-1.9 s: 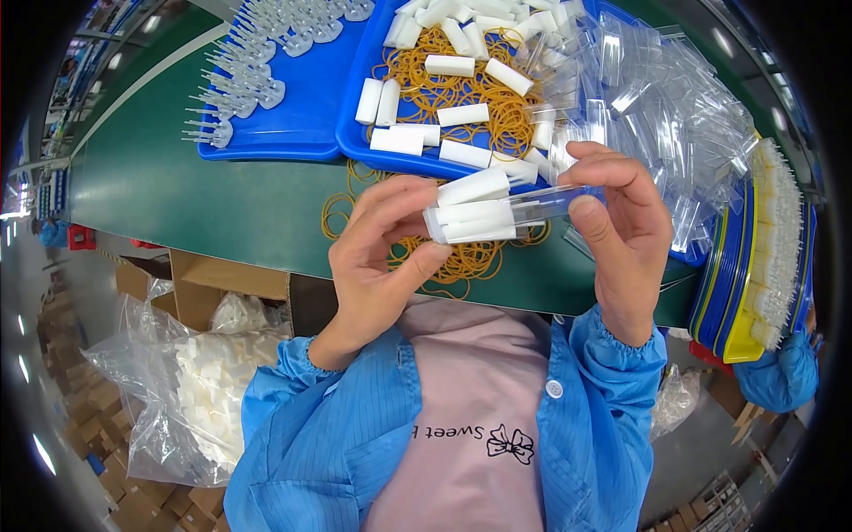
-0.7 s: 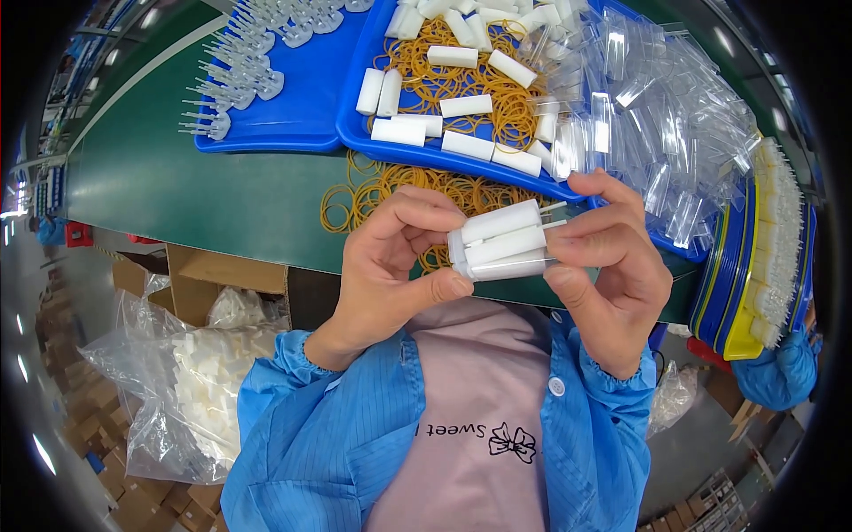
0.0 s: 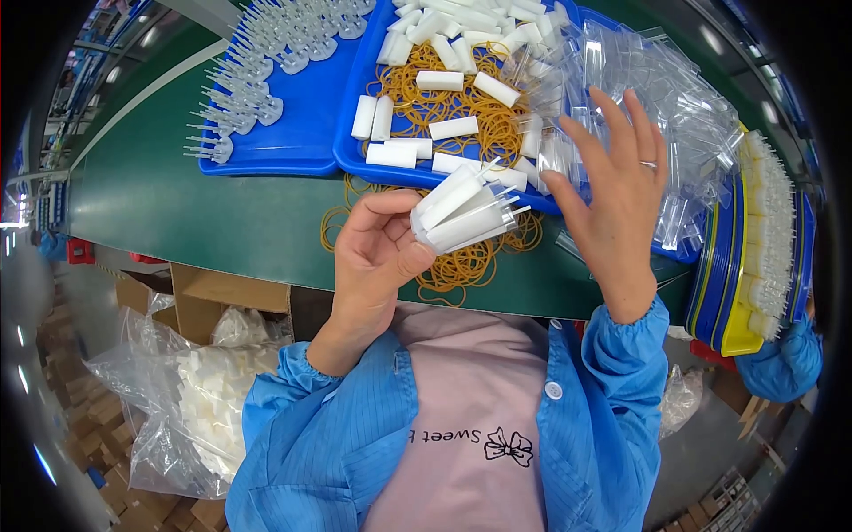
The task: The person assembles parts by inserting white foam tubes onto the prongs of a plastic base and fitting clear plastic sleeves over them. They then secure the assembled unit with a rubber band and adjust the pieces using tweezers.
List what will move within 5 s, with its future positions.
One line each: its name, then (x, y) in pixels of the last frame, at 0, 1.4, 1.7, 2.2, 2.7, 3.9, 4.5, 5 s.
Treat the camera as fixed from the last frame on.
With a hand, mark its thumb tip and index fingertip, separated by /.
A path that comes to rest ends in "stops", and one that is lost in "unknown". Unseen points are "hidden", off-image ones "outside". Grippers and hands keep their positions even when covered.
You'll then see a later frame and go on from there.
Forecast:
pronged plastic base with white foam tubes: (461, 213) (431, 222) (472, 245) (481, 258) (497, 265) (482, 249) (495, 270) (470, 234)
clear plastic sleeve: hidden (535, 225) (587, 234) (581, 237) (559, 248) (562, 253) (515, 285) (485, 249)
left hand: (435, 250)/(413, 199) (387, 244)/(377, 185) (439, 281)/(426, 209) (450, 301)/(438, 236) (470, 302)/(489, 250) (453, 285)/(441, 212) (465, 301)/(460, 245) (438, 263)/(426, 211)
right hand: (565, 171)/(569, 134) (541, 249)/(542, 214) (605, 234)/(595, 215) (593, 234)/(597, 198) (562, 251)/(574, 220) (569, 257)/(579, 235) (536, 291)/(548, 268) (552, 239)/(554, 198)

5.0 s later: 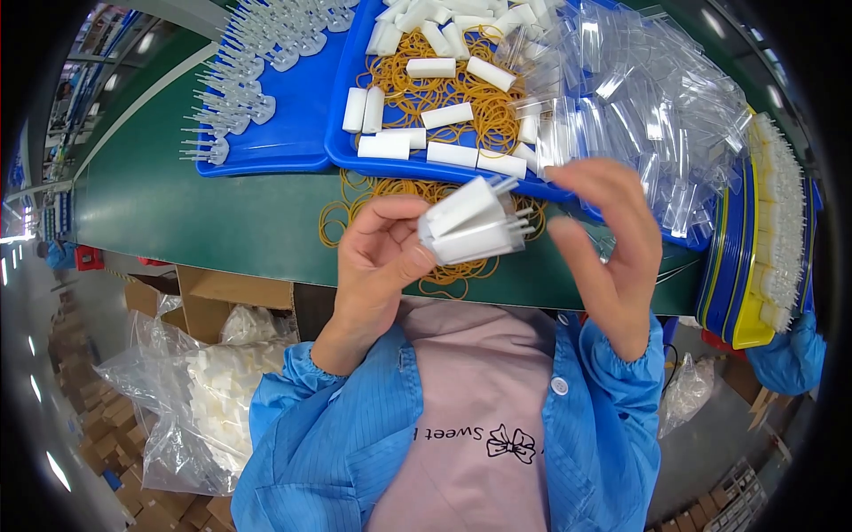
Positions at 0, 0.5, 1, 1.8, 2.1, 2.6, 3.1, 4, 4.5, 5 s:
pronged plastic base with white foam tubes: (467, 225) (421, 203) (418, 208) (409, 204) (442, 220) (457, 231) (463, 228) (480, 229) (510, 267) (501, 276)
clear plastic sleeve: hidden hidden hidden (543, 91) (550, 140) (519, 182) (536, 187) (536, 198) (544, 222) (508, 246)
white foam tube: (446, 116) (446, 118) (492, 134) (478, 124) stops
left hand: (434, 256)/(421, 203) (386, 242)/(376, 193) (390, 249)/(367, 200) (372, 244)/(357, 190) (415, 262)/(373, 192) (451, 285)/(410, 224) (454, 278)/(416, 218) (461, 273)/(472, 229) (492, 254)/(525, 222) (486, 277)/(526, 247)
right hand: (553, 229)/(553, 185) (465, 114)/(455, 95) (514, 139)/(505, 106) (533, 108)/(541, 78) (564, 115)/(560, 105) (509, 161)/(517, 162) (528, 165)/(534, 172) (512, 194)/(529, 190) (520, 232)/(530, 208) (498, 324)/(499, 195)

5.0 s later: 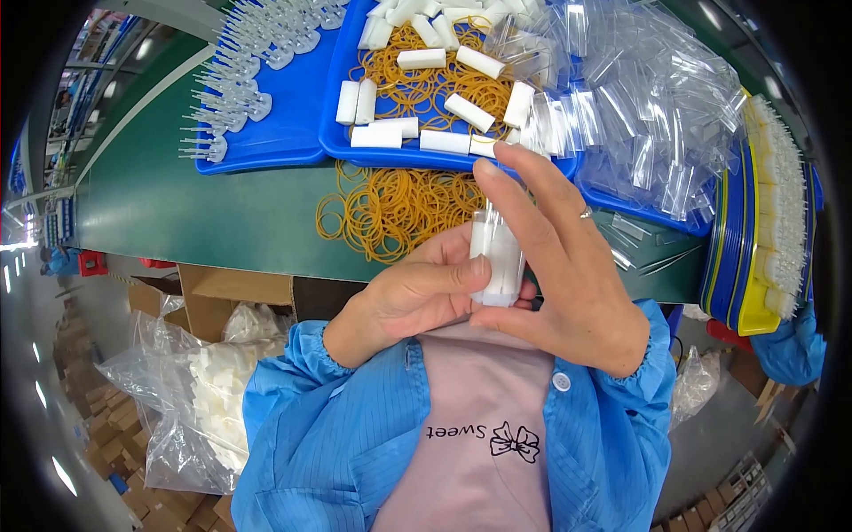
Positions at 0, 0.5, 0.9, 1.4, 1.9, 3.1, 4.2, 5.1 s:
pronged plastic base with white foam tubes: (495, 261) (485, 261) (453, 254) (327, 223) (431, 257) (426, 263) (487, 278) (484, 241)
clear plastic sleeve: (501, 229) (494, 259) hidden hidden hidden hidden hidden hidden
yellow rubber band: hidden hidden hidden hidden (492, 215) (490, 256) (481, 244) (484, 250)
left hand: (480, 261)/(522, 233) (451, 227)/(511, 216) (442, 235)/(487, 201) (358, 225)/(343, 153) (481, 300)/(454, 173) (463, 325)/(468, 251) (504, 265)/(492, 169) (467, 216)/(502, 190)
right hand: (495, 311)/(487, 175) (482, 303)/(465, 202) (461, 301)/(445, 207) (460, 272)/(456, 263) (509, 222)/(513, 210) (504, 338)/(499, 314) (482, 296)/(474, 242) (663, 275)/(666, 264)

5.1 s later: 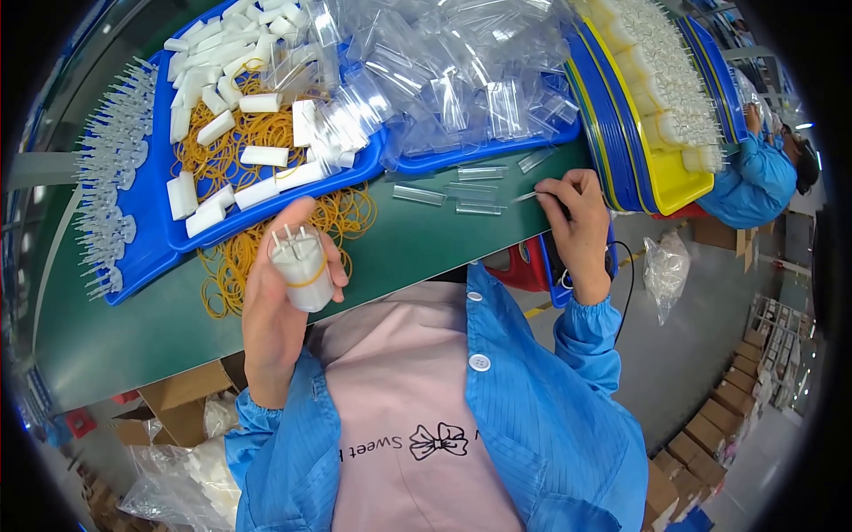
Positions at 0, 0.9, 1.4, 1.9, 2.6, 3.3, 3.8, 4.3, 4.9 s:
pronged plastic base with white foam tubes: (304, 271) (323, 278) (341, 281) (352, 277) (357, 283) (356, 287) (357, 287) (364, 286) (366, 286)
yellow rubber band: (307, 279) (328, 291) (346, 298) (360, 293) (359, 286) (359, 292) (358, 285) (365, 291) (366, 283)
metal tweezers: (535, 194) (571, 193) (446, 202) (440, 204) (442, 193) (432, 197) (447, 186) (421, 189) (457, 177)
left hand: (260, 265)/(314, 212) (294, 261)/(348, 232) (311, 277)/(368, 235) (343, 274)/(376, 233) (312, 234)/(389, 237) (306, 239)/(381, 240) (304, 240)/(383, 233) (325, 258)/(388, 240) (317, 239)/(392, 233)
right hand: (550, 197)/(547, 185) (553, 190)/(547, 186) (432, 211)/(408, 212) (408, 226)/(394, 225) (427, 203)/(407, 210) (400, 221)/(392, 228) (433, 197)/(414, 200) (406, 209)/(393, 220) (445, 186)/(421, 188)

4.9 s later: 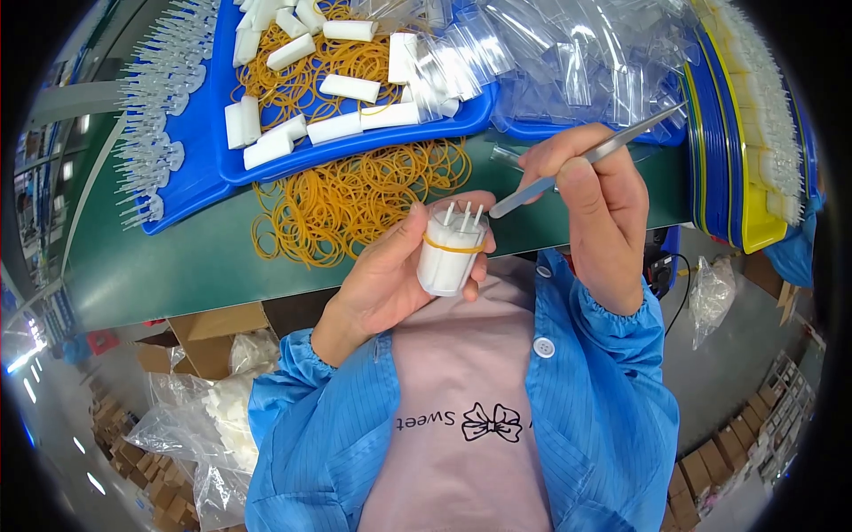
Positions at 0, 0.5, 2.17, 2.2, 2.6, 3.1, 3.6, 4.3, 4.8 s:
pronged plastic base with white foam tubes: (450, 253) (444, 247) (411, 236) (410, 235) (426, 237) (349, 236) (450, 225) (481, 241) (459, 247)
yellow rubber band: (451, 249) (451, 235) (405, 246) (403, 242) (426, 238) (351, 244) (450, 223) (481, 241) (460, 259)
metal tweezers: (586, 160) (571, 159) (581, 162) (582, 163) (597, 163) (533, 234) (606, 214) stops
left hand: (405, 191)/(487, 199) (404, 204)/(485, 205) (374, 221)/(476, 191) (374, 213)/(477, 196) (378, 188)/(484, 198) (279, 229)/(386, 202) (396, 209)/(478, 184) (426, 227)/(500, 179) (433, 268)/(433, 160)
right hand: (575, 166)/(544, 161) (553, 171)/(523, 169) (564, 170)/(536, 168) (566, 170)/(538, 168) (582, 172)/(555, 169) (569, 249)/(562, 232) (497, 293)/(524, 189) (477, 285)/(486, 182) (472, 294)/(497, 187)

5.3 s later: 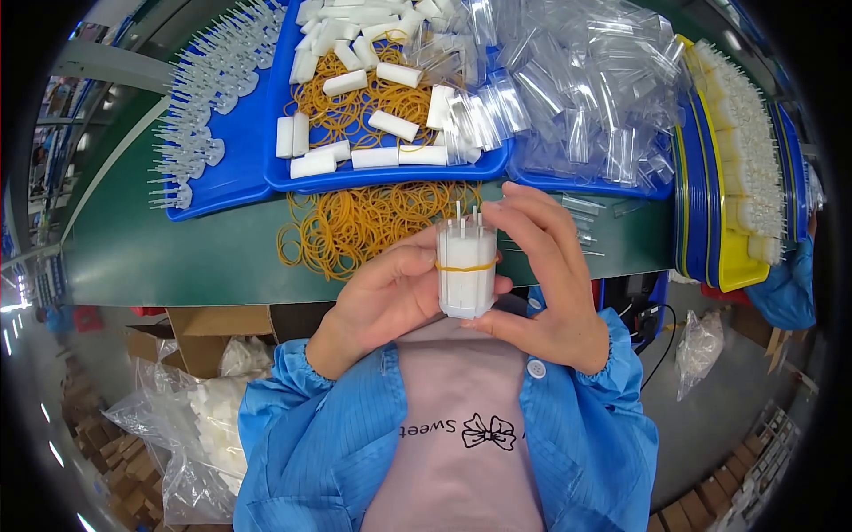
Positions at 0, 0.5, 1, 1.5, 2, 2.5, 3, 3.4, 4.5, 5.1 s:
left hand: (427, 249)/(485, 225) (439, 246)/(479, 225) (414, 224)/(493, 237) (423, 220)/(502, 240) (429, 229)/(486, 239) (446, 243)/(489, 237) (446, 244)/(491, 235) (459, 263)/(482, 224) (459, 262)/(491, 232) (453, 244)/(500, 237)
right hand: (479, 314)/(491, 210) (480, 302)/(474, 224) (478, 305)/(488, 217) (478, 296)/(493, 226) (476, 304)/(490, 223) (481, 301)/(490, 235) (483, 301)/(502, 234) (480, 306)/(496, 228) (481, 294)/(499, 230) (489, 295)/(508, 228)

